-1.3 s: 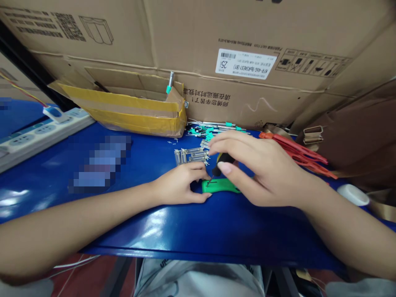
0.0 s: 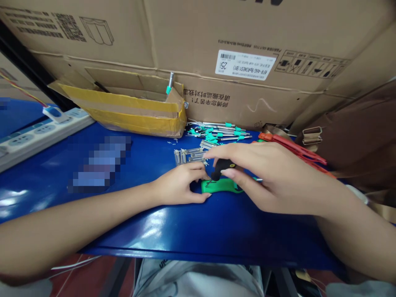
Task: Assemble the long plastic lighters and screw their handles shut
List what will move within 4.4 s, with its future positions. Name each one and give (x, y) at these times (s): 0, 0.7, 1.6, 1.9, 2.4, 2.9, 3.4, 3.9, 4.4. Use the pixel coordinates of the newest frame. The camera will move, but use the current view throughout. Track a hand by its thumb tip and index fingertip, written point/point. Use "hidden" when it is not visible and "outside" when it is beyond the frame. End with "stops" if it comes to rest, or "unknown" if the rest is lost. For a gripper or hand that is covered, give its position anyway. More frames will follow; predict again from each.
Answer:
black and yellow screwdriver: (223, 167) (226, 167) (227, 160) (217, 167) (223, 160) (224, 165) (222, 165) (219, 170) (219, 159)
right hand: (227, 172)/(207, 160) (215, 175)/(219, 165) (211, 165)/(214, 155) (213, 172)/(203, 158) (217, 167)/(215, 156) (216, 177)/(205, 166) (216, 170)/(207, 159) (206, 184)/(207, 163) (217, 166)/(203, 145)

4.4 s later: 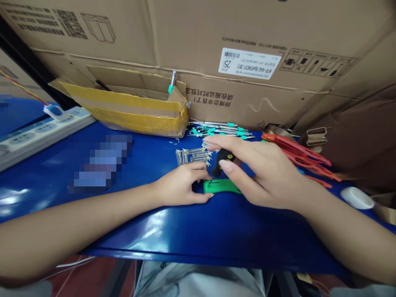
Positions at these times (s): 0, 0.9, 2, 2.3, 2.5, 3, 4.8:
green long lighter: (223, 186) (216, 186) (218, 186) (223, 186) (225, 185) (233, 160) (225, 127)
black and yellow screwdriver: (223, 160) (230, 156) (230, 164) (242, 140) (246, 149) (257, 160) hidden
left hand: (212, 195)/(212, 185) (210, 191)/(211, 185) (209, 191)/(208, 188) (208, 193)/(210, 187) (207, 191)/(211, 183) (212, 139)/(214, 147) (221, 133)/(220, 124)
right hand: (221, 167)/(207, 145) (222, 171)/(206, 149) (207, 176)/(216, 162) (224, 144)/(227, 149) (229, 158)/(224, 159) (242, 169)/(241, 160) (228, 130)/(229, 122)

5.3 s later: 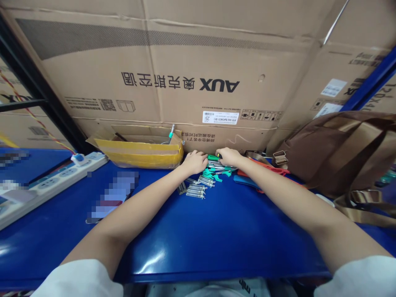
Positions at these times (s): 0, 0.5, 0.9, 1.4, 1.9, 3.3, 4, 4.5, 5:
black and yellow screwdriver: hidden (223, 158) (229, 152) (216, 170) (240, 192) (247, 190) stops
blue lighter handle half: hidden hidden hidden hidden hidden (218, 209) (217, 194) (216, 207) (215, 198)

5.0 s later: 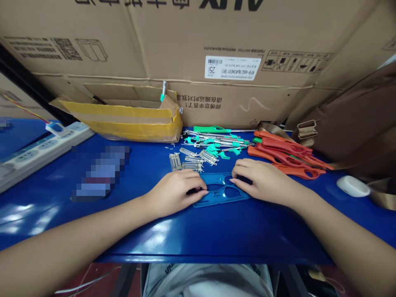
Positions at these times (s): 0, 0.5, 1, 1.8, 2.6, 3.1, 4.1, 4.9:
blue lighter handle half: (221, 196) (222, 191) (220, 190) (216, 183) (212, 195) stops
metal lighter tube with wires: hidden hidden (225, 140) (233, 147) (221, 182) (222, 181) (220, 182) (219, 189)
left hand: (207, 193)/(206, 194) (211, 205)/(212, 189) (207, 202)/(209, 190) (204, 193)/(201, 183) (210, 187)/(213, 182) (205, 184)/(209, 180) (208, 189)/(211, 183) (211, 195)/(215, 185)
right hand: (232, 180)/(236, 181) (238, 157)/(230, 155) (230, 148)/(228, 148) (237, 152)/(235, 151) (229, 188)/(217, 183) (232, 186)/(228, 183) (235, 187)/(226, 183) (227, 192)/(224, 191)

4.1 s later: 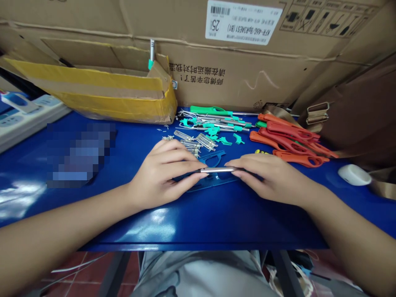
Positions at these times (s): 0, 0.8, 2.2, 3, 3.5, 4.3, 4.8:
metal lighter tube with wires: (218, 170) (217, 177) (220, 180) (222, 179) (223, 181) (222, 183) (227, 187)
left hand: (204, 177)/(208, 171) (208, 184)/(213, 173) (210, 190)/(217, 182) (212, 188)/(216, 180) (210, 187)/(214, 181) (208, 189)/(212, 188) (217, 195)/(219, 184)
right hand: (235, 176)/(225, 171) (226, 181)/(222, 179) (231, 182)/(226, 180) (234, 181)/(227, 177) (235, 183)/(228, 177) (227, 187)/(225, 181) (218, 190)/(240, 192)

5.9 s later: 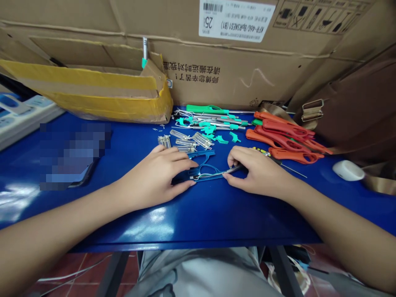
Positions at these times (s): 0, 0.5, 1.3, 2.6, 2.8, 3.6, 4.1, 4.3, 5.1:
metal lighter tube with wires: (232, 170) (228, 173) (227, 175) stops
right hand: (227, 174)/(233, 170) (223, 177)/(228, 177) (221, 177)/(220, 180) (223, 178)/(221, 181) (225, 177)/(221, 181) stops

